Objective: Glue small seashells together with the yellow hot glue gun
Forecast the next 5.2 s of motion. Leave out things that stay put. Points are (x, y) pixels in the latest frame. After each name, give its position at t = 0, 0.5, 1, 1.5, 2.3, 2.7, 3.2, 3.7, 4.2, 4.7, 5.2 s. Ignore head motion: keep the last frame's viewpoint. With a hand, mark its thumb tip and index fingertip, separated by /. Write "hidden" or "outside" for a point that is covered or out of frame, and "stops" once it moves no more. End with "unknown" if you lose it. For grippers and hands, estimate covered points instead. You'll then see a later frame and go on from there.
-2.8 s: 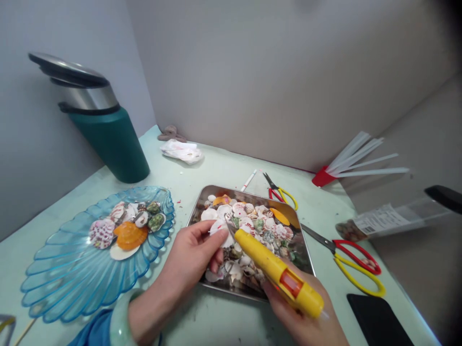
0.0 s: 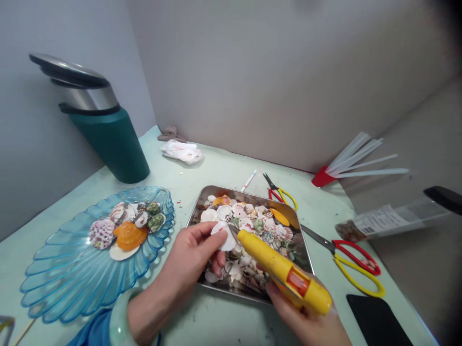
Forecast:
left hand: (233, 230)/(231, 243) (232, 229)/(229, 243) (231, 230)/(229, 243) (230, 227)/(228, 238) (227, 225)/(227, 239) (229, 228)/(227, 244) (231, 228)/(228, 245) (233, 231)/(229, 247) (231, 229)/(228, 245) (230, 228)/(228, 241) (227, 225)/(227, 235)
right hand: (270, 280)/(263, 280) (272, 280)/(266, 275) (272, 279)/(266, 271) (273, 279)/(266, 272) (273, 280)/(267, 273) (272, 279)/(265, 278) (272, 281)/(267, 279) (272, 280)/(264, 280) (274, 279)/(265, 278) stops

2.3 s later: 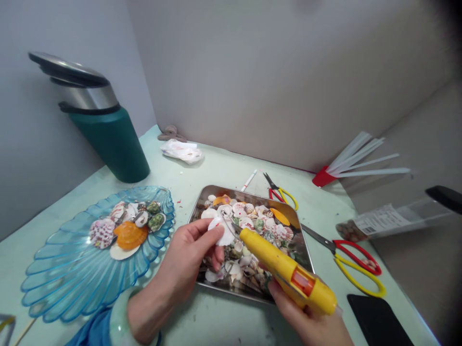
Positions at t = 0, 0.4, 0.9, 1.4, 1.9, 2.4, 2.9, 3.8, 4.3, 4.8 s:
yellow hot glue gun: (286, 271) (288, 270) (288, 272) (284, 272) (286, 271) (290, 270) (286, 272) (258, 252) (250, 257) (250, 257)
white scallop shell with purple-speckled back: (222, 231) (223, 233) (225, 235) (225, 236) (224, 234) (223, 232) (221, 230) (221, 231) (227, 235) (231, 237)
left hand: (228, 225)/(227, 238) (230, 228)/(227, 243) (231, 228)/(228, 244) (234, 231)/(229, 246) (232, 228)/(229, 245) (230, 227)/(229, 241) (227, 224)/(227, 235) (229, 227)/(224, 229) (231, 232)/(232, 233) (224, 220)/(227, 232)
right hand: (273, 280)/(267, 273) (273, 279)/(266, 277) (273, 281)/(267, 279) (272, 280)/(264, 280) (274, 279)/(266, 277) (274, 281)/(268, 275) (274, 280)/(266, 274) (264, 263)/(265, 244) (246, 239)/(249, 253) (249, 236)/(256, 256)

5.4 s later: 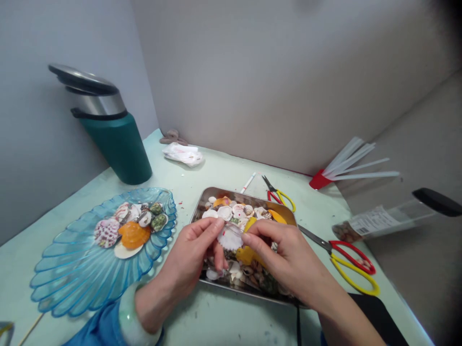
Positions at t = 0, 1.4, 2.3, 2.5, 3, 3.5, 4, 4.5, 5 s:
left hand: (226, 219)/(229, 235) (225, 220)/(229, 235) (233, 230)/(233, 233) (235, 230)/(231, 236) (233, 231)/(229, 239) (231, 229)/(228, 236) (224, 217)/(228, 227) (221, 216)/(227, 230) (220, 218)/(226, 232)
right hand: (245, 234)/(254, 254) (245, 231)/(249, 245) (245, 229)/(251, 245) (242, 230)/(248, 248) (240, 232)/(247, 251) (238, 230)/(244, 247) (242, 230)/(244, 243) (238, 232)/(242, 246) (237, 233)/(242, 247)

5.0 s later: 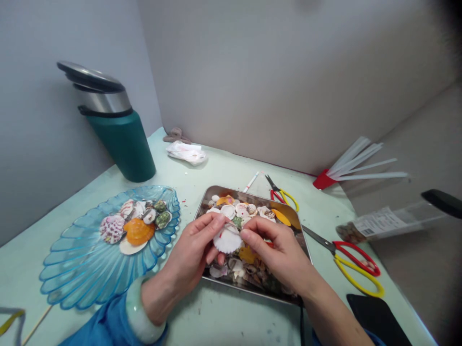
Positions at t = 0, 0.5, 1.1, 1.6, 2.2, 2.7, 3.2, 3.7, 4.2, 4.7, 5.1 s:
white scallop shell with purple-speckled back: (228, 239) (233, 229) (228, 242) (232, 227) (230, 231) (230, 234) (230, 238) (230, 237) (232, 232) (234, 236) (233, 229)
left hand: (224, 216)/(230, 230) (236, 225)/(236, 228) (236, 229)/(249, 220) (221, 208)/(235, 215) (236, 227)/(233, 217) (236, 226)/(233, 218) (235, 228)/(231, 227) (235, 226)/(233, 218) (236, 227)/(230, 224) (241, 232)/(233, 231) (240, 231)/(233, 218)
right hand: (242, 231)/(246, 246) (248, 224)/(253, 241) (247, 232)/(234, 226) (249, 224)/(247, 232) (245, 226)/(243, 236) (244, 228)/(242, 237) (243, 231)/(242, 240) (243, 232)/(243, 241) (247, 227)/(247, 237) (245, 230)/(245, 237) (244, 230)/(247, 238)

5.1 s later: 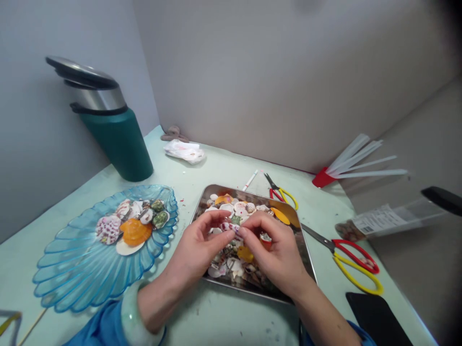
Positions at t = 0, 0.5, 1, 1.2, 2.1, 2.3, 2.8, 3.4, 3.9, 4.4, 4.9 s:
white scallop shell with purple-speckled back: (231, 229) (230, 230) (230, 225) (232, 226) (229, 239) (231, 236) (233, 232) (227, 230) (224, 231) (222, 234) (223, 236)
left hand: (238, 230)/(231, 217) (237, 228)/(233, 224) (233, 224)/(230, 226) (232, 223)/(229, 224) (234, 227)/(230, 231) (234, 227)/(229, 214) (232, 222)/(233, 227) (225, 213)/(233, 220) (232, 219)/(227, 220) (237, 226)/(234, 228) (237, 227)/(233, 233)
right hand: (243, 230)/(245, 238) (242, 228)/(241, 237) (242, 225)/(241, 229) (245, 224)/(244, 234) (240, 231)/(241, 239) (244, 228)/(245, 238) (249, 225)/(240, 219) (241, 228)/(237, 231) (238, 229)/(235, 231) (237, 232)/(242, 244) (237, 232)/(243, 245)

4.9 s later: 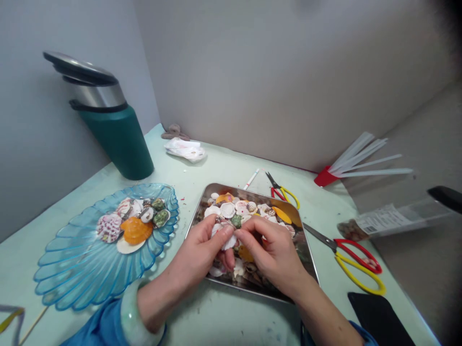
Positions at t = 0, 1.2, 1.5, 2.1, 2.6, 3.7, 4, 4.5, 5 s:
right hand: (238, 231)/(244, 244) (238, 233)/(248, 250) (238, 236)/(247, 253) (238, 236)/(246, 253) (235, 240)/(243, 256) (237, 236)/(248, 252) (239, 235)/(247, 250) (240, 234)/(248, 249) (240, 233)/(251, 252)

